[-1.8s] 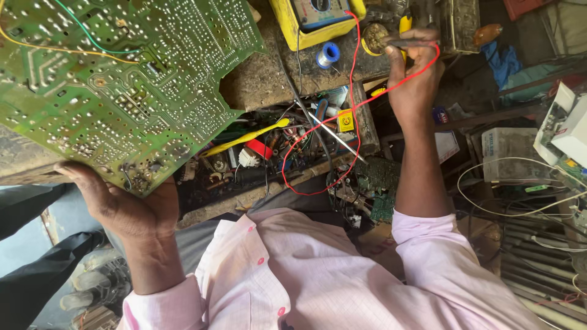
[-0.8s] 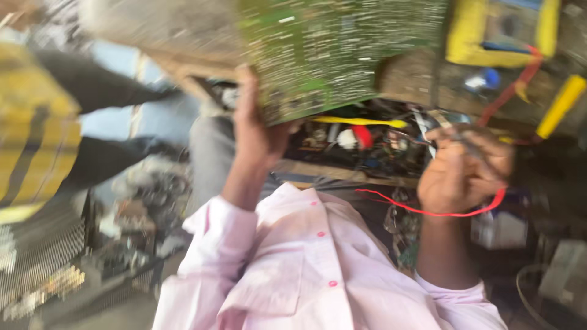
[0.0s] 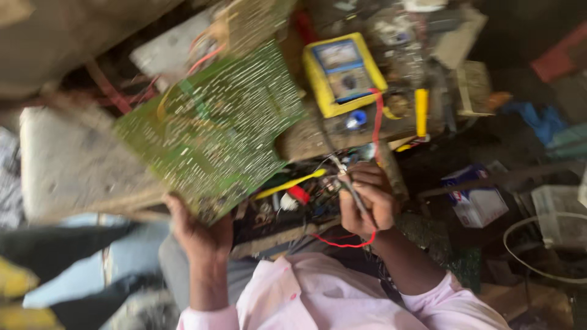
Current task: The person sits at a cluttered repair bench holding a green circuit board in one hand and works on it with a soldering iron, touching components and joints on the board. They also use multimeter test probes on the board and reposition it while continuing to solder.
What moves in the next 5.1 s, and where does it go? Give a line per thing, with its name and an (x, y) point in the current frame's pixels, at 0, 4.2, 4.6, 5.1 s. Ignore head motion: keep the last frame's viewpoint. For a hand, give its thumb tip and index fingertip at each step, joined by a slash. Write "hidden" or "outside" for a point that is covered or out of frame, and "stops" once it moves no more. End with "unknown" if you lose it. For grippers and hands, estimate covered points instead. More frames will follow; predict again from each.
green circuit board: (213, 128) (229, 120) (192, 124) (230, 128)
test probe with red lead: (358, 199) hidden hidden (374, 189)
left hand: (164, 197)/(181, 167) (208, 164)/(214, 135) (152, 195)/(177, 169) (162, 178)/(193, 149)
right hand: (345, 186)/(359, 184) outside unknown

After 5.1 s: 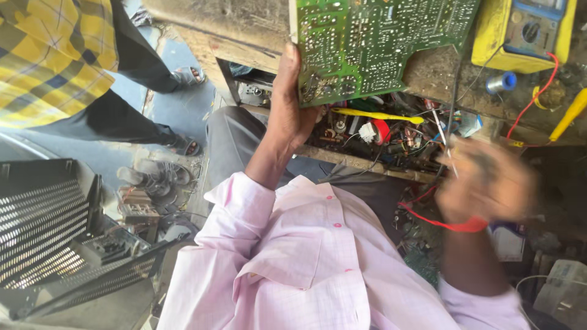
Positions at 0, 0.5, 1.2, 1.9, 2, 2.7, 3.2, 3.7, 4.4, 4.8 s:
test probe with red lead: (482, 172) (377, 110) (365, 114) (363, 115) (367, 115) (374, 110) (364, 116) (364, 117) (368, 113) (367, 114)
right hand: (471, 162)/(488, 144) (367, 95)/(375, 90) (354, 97)/(356, 91) (351, 98)/(357, 95) (352, 98)/(357, 94) (360, 95)/(371, 90) (351, 99)/(355, 97) (354, 99)/(355, 96) (355, 98)/(359, 91) (354, 97)/(359, 92)

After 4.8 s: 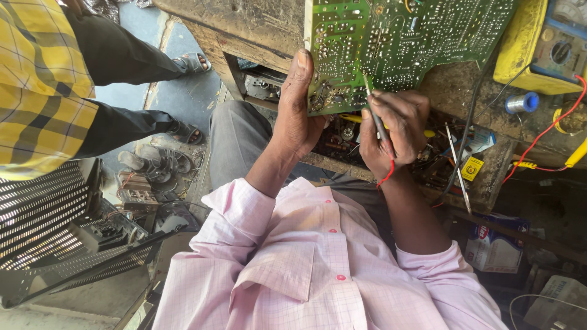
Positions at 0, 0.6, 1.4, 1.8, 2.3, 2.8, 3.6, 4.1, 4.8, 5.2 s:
green circuit board: (397, 37) (399, 34) (365, 48) (344, 20) (382, 47) (396, 39) stops
test probe with red lead: (379, 123) (382, 126) (366, 152) stops
soldering iron: hidden hidden hidden outside hidden hidden (422, 133) (419, 132) (418, 131) (432, 131)
left hand: (300, 57)/(324, 43) (300, 55)/(326, 41) (280, 65)/(303, 56) (270, 57)/(297, 32) (290, 59)/(320, 53) (299, 55)/(323, 40) (305, 60)/(329, 46) stops
right hand: (367, 103)/(372, 100) (370, 105)/(378, 102) (483, 158)/(501, 151) outside unknown

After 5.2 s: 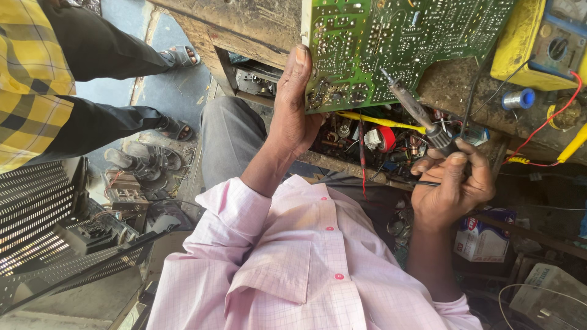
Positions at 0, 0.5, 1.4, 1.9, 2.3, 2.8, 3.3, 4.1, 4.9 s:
soldering iron: (428, 126) (415, 125) (411, 126) (412, 125) (422, 125) (417, 125) (414, 125) (412, 123) (431, 129)
right hand: (457, 155)/(454, 146) (444, 153)/(447, 143) (440, 152)/(440, 141) (442, 153)/(441, 142) (452, 153)/(448, 144) (445, 151)/(444, 142) (441, 149)/(440, 141) (436, 148)/(439, 137) (457, 154)/(457, 144)

